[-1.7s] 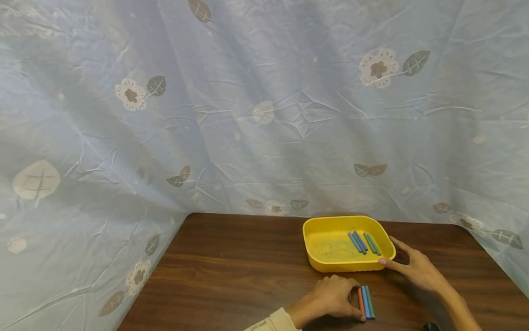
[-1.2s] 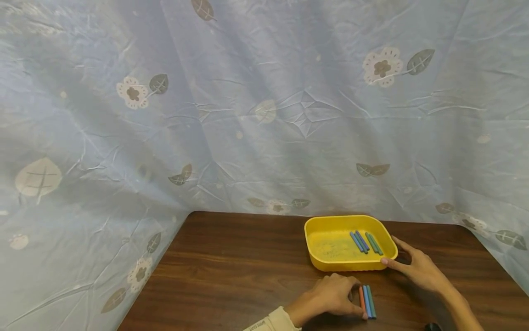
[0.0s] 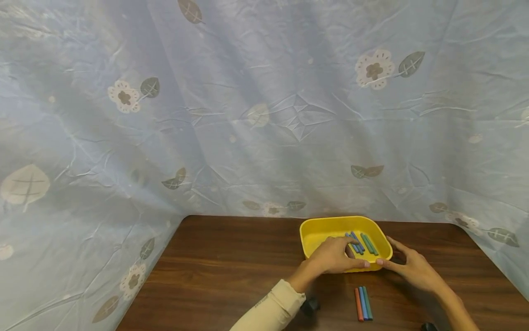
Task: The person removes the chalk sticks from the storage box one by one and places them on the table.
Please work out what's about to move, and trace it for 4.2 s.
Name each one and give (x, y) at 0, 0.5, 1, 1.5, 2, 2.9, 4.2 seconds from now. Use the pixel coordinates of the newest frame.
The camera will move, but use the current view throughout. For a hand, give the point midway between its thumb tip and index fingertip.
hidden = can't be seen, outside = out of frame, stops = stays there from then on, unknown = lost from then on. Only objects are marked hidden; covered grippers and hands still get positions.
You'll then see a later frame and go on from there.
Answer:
left hand: (362, 253) (357, 242) (352, 234) (353, 238) (352, 241) (352, 246) (356, 236)

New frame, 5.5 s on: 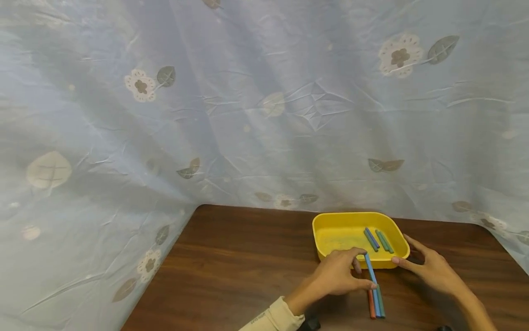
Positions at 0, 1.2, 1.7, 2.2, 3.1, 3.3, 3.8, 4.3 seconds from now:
light blue chalk stick: (370, 269) (367, 296) (367, 298) stops
left hand: (370, 267) (369, 293) (368, 296) (368, 299) (368, 298) (369, 296) (381, 274) (379, 241)

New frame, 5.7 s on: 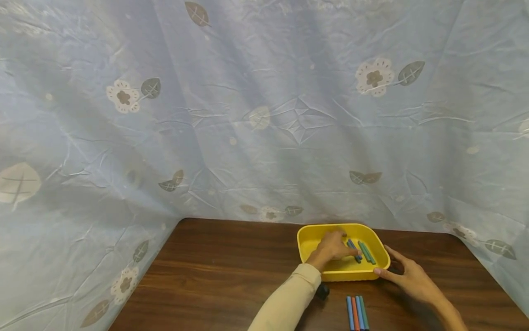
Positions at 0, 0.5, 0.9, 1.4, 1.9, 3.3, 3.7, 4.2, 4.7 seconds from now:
teal green chalk stick: (352, 250) (352, 250) (351, 251) (353, 251) (353, 250) (354, 246) (354, 246) (355, 251) (350, 268)
left hand: (352, 243) (353, 252) (353, 255) (353, 255) (354, 251) (356, 247) (354, 246) (355, 251) (350, 267)

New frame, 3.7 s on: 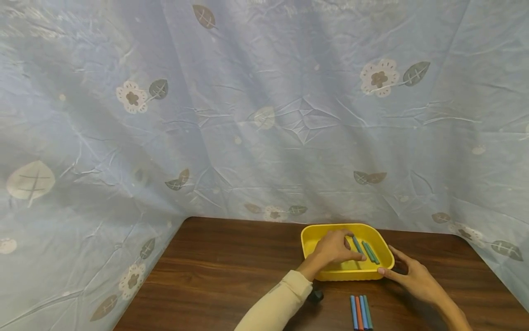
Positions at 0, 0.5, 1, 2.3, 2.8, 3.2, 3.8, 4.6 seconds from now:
teal green chalk stick: (358, 246) (359, 251) (354, 268) (349, 308) stops
left hand: (358, 246) (359, 251) (354, 267) (352, 306) (352, 308) stops

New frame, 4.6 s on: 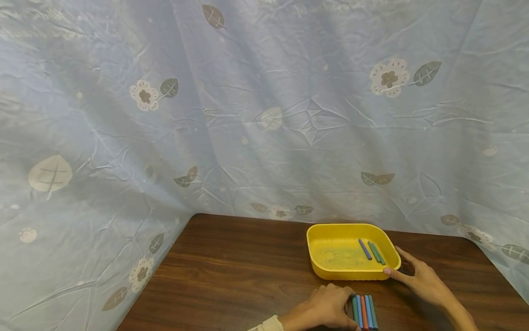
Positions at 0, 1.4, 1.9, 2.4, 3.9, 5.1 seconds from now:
left hand: (358, 310) (372, 252) (367, 243) (365, 240) (364, 250) (367, 247)

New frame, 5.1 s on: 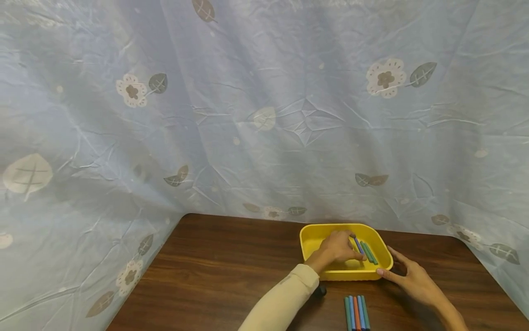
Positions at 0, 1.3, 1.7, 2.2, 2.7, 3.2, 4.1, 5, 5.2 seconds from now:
violet-blue chalk stick: (360, 247) (358, 263) (355, 276) (349, 296) (344, 306) (343, 311) stops
left hand: (360, 247) (357, 261) (354, 274) (348, 293) (345, 303) (344, 307) (346, 311) (348, 303) (352, 292)

